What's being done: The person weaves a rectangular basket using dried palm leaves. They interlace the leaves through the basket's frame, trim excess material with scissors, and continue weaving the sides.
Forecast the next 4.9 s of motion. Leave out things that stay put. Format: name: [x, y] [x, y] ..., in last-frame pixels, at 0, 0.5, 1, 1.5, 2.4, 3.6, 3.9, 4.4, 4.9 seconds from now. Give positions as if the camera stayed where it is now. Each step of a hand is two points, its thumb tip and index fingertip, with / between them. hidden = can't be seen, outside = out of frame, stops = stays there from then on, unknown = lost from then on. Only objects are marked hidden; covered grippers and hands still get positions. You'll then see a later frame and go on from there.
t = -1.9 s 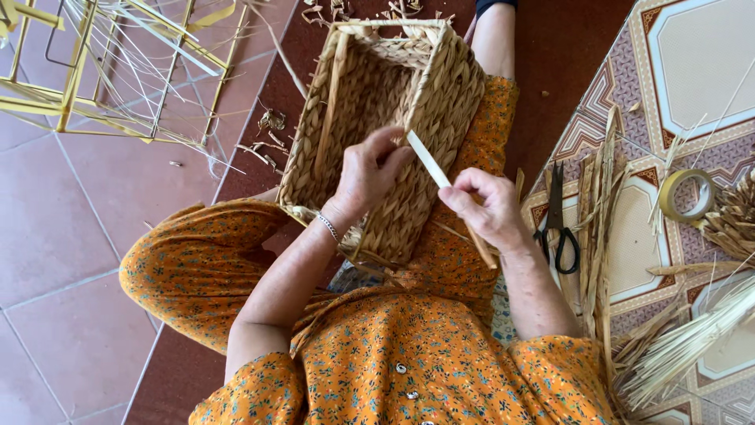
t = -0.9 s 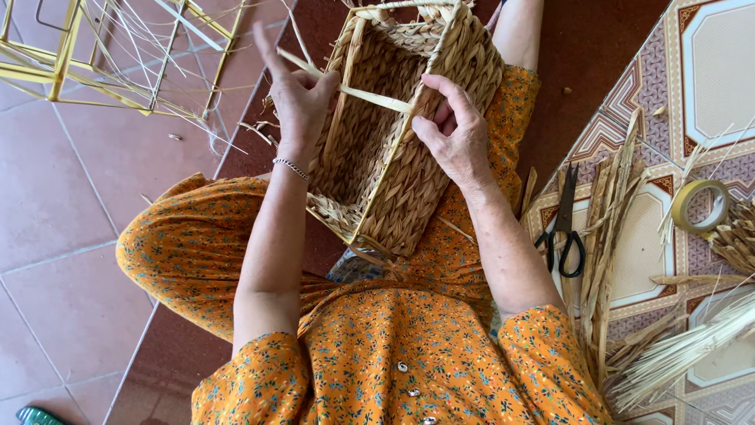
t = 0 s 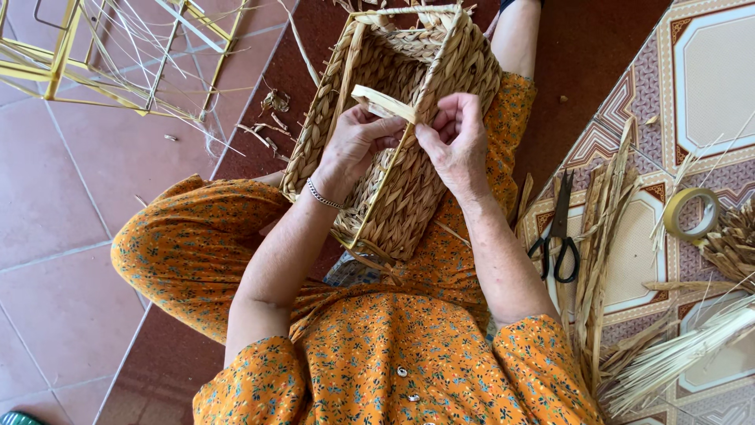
pale dried palm leaf strip: [368, 97] [379, 94] [392, 100] [446, 187] [429, 183] [351, 108] [356, 107] [367, 109] [372, 111]
left hand: [398, 118]/[396, 112] [399, 116]/[399, 109] [396, 109]/[402, 117] [403, 132]/[407, 113] [407, 144]/[405, 137] [338, 105]/[333, 85] [346, 102]/[359, 113] [395, 135]/[390, 126] [390, 136]/[393, 130]
right hand: [419, 126]/[438, 106] [420, 128]/[427, 121] [425, 130]/[430, 137] [480, 233]/[483, 239] [426, 189]/[429, 206] [415, 143]/[414, 101] [416, 144]/[415, 96] [411, 140]/[419, 133] [410, 144]/[412, 136]

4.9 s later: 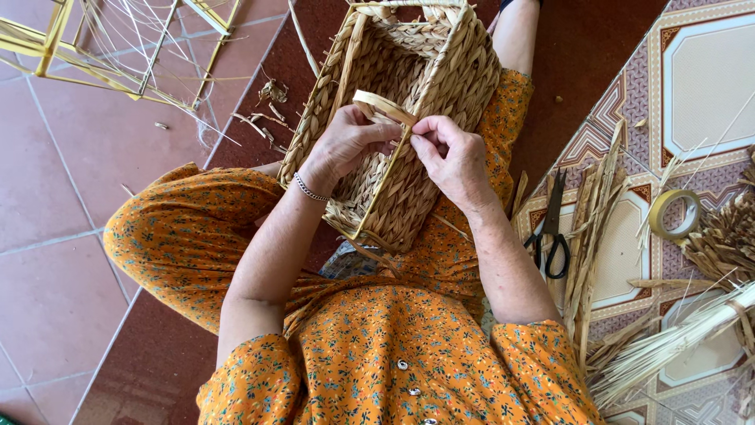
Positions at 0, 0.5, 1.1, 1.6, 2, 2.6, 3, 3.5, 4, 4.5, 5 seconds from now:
pale dried palm leaf strip: [375, 102] [381, 102] [449, 184] [437, 178] [432, 185] [447, 184] [352, 130] [360, 105] [363, 109] [380, 117] [388, 117]
left hand: [393, 128]/[396, 122] [393, 124]/[395, 124] [406, 149]/[403, 120] [412, 122]/[407, 113] [411, 139]/[406, 133] [415, 177]/[412, 121] [391, 131]/[396, 124] [366, 102]/[340, 65] [347, 105]/[342, 100] [395, 133]/[394, 121] [399, 130]/[404, 116]
right hand: [414, 136]/[417, 129] [412, 130]/[416, 138] [490, 220]/[487, 227] [430, 173]/[433, 187] [429, 181]/[437, 197] [447, 177]/[448, 201] [431, 116]/[424, 106] [426, 125]/[411, 131] [419, 138]/[412, 109] [421, 139]/[434, 109] [422, 141]/[427, 134]

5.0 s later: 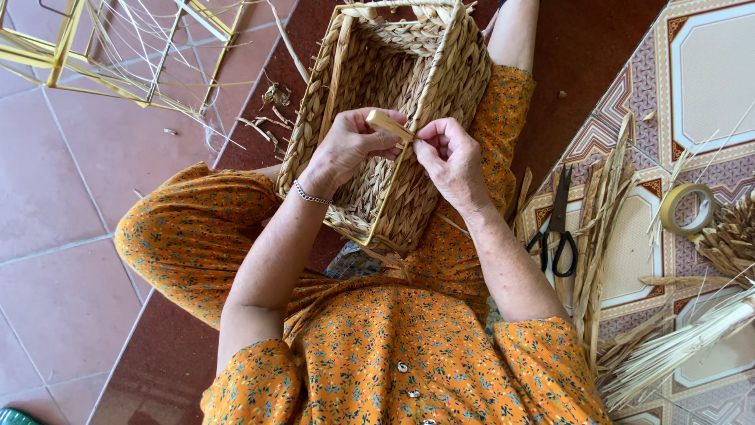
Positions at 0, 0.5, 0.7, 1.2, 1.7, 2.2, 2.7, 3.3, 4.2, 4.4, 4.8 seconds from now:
rectangular woven basket: [386, 126] [383, 124] [381, 126] [383, 124] [382, 129] [382, 128] [381, 134] [379, 124] [450, 130] [456, 135] [464, 142]
pale dried palm leaf strip: [385, 122] [389, 134] [413, 153] [435, 181] [421, 180] [433, 186] [443, 193] [411, 153] stops
black-handled scissors: [557, 222] [557, 222] [557, 222] [557, 222] [557, 222] [550, 228] [555, 231] [562, 193] [629, 305] [624, 295] [615, 292]
left hand: [395, 135]/[400, 121] [398, 143]/[402, 128] [400, 153]/[401, 130] [400, 147]/[398, 144] [399, 159]/[398, 127] [403, 122]/[405, 127] [413, 122]/[415, 130] [401, 176]/[408, 145] [463, 249]/[484, 210] [469, 252]/[492, 218] [474, 262]/[493, 231]
right hand: [418, 145]/[423, 138] [418, 142]/[420, 147] [440, 170]/[441, 175] [461, 184]/[444, 179] [418, 187]/[425, 196] [543, 240]/[556, 230] [548, 252]/[570, 239] [598, 214]/[566, 211] [599, 340]/[632, 274] [605, 338]/[625, 271] [587, 337]/[616, 265]

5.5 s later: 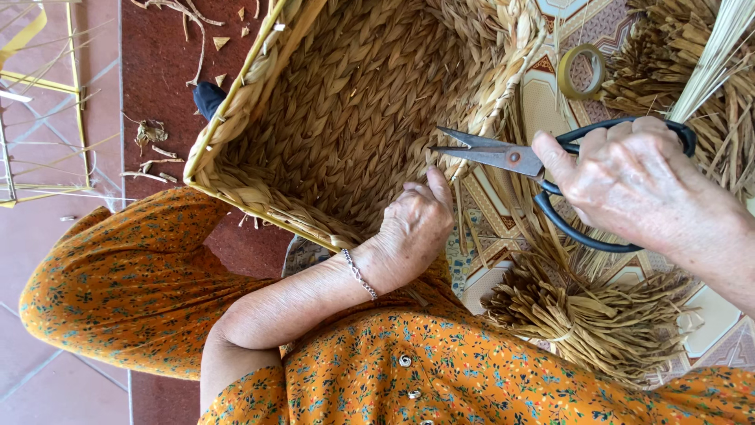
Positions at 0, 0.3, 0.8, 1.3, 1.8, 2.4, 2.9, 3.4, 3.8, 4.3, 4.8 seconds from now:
rectangular woven basket: [360, 100] [360, 98] [313, 86] [270, 102] [258, 97] [248, 89] [264, 94] [261, 94] [262, 98] [258, 97] [252, 100]
pale dried palm leaf strip: [312, 131] [312, 131] [312, 131] [312, 131] [312, 131] [206, 102] [237, 117] [226, 105] [233, 101] [234, 98] [318, 140]
black-handled scissors: [545, 164] [542, 163] [548, 111] [469, 131] [453, 135] stops
left hand: [425, 204]/[427, 166] [427, 203]/[429, 165] [367, 182]/[358, 144] [286, 158]/[258, 102] [297, 133]/[254, 106] [225, 97]/[217, 94] [244, 134]/[229, 128] [245, 115]/[244, 103] [263, 116]/[265, 106] [250, 107]/[253, 100] [262, 117]/[260, 105]
right hand: [585, 156]/[582, 154] [577, 162]/[551, 128] [537, 132]/[549, 100] [460, 151]/[477, 135] [424, 98]/[425, 92] [277, 110]/[273, 88] [278, 111]/[291, 93] [275, 113]/[290, 95] [271, 111]/[277, 104] [272, 109]/[281, 110] [356, 150]/[353, 151]

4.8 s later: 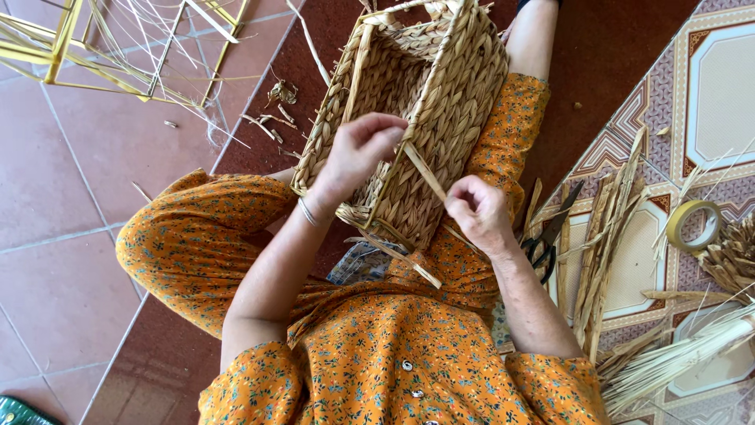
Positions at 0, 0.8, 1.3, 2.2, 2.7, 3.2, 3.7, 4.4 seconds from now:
pale dried palm leaf strip: [429, 176] [425, 178] [365, 126] [375, 132] [385, 136] [385, 135] [413, 171] [425, 166]
left hand: [402, 138]/[404, 127] [408, 138]/[404, 124] [375, 121]/[382, 109] [364, 138]/[370, 130] [390, 152]/[389, 144] [388, 148]/[389, 138] [389, 138]/[392, 131] [399, 160]/[395, 157]
right hand: [454, 199]/[451, 198] [426, 183]/[431, 198] [414, 139]/[419, 125] [404, 153]/[415, 150] [403, 154]/[412, 149] [402, 159]/[406, 149] [431, 179]/[437, 185] [448, 173]/[445, 178]

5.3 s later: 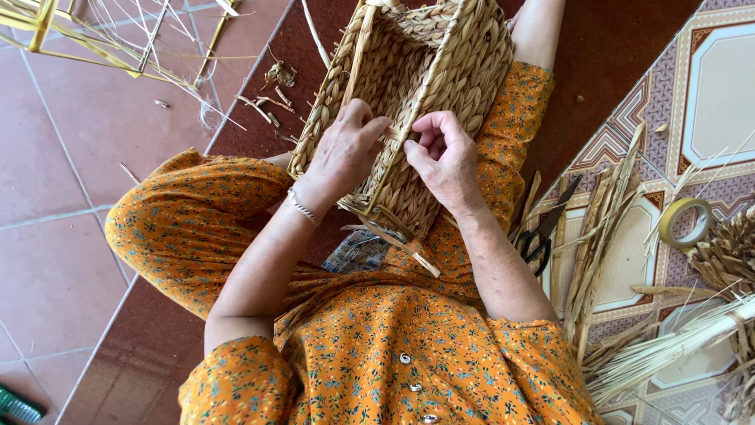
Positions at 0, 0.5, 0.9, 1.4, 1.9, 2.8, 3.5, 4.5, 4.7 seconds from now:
pale dried palm leaf strip: [393, 133] [396, 135] [395, 137] [392, 135] [396, 136] [415, 156] [407, 166] [389, 144] [392, 147]
left hand: [379, 139]/[383, 127] [391, 138]/[393, 127] [393, 142]/[393, 131] [392, 138]/[392, 130] [394, 141]/[395, 132] [401, 142]/[396, 142] [408, 143]/[389, 145] [378, 131]/[382, 126] [384, 147]/[389, 138]
right hand: [408, 144]/[418, 131] [407, 143]/[419, 140] [407, 144]/[418, 142] [403, 153]/[413, 147] [403, 154]/[410, 143] [435, 165]/[433, 167] [408, 174]/[414, 186] [406, 140]/[413, 127] [401, 153]/[414, 133]

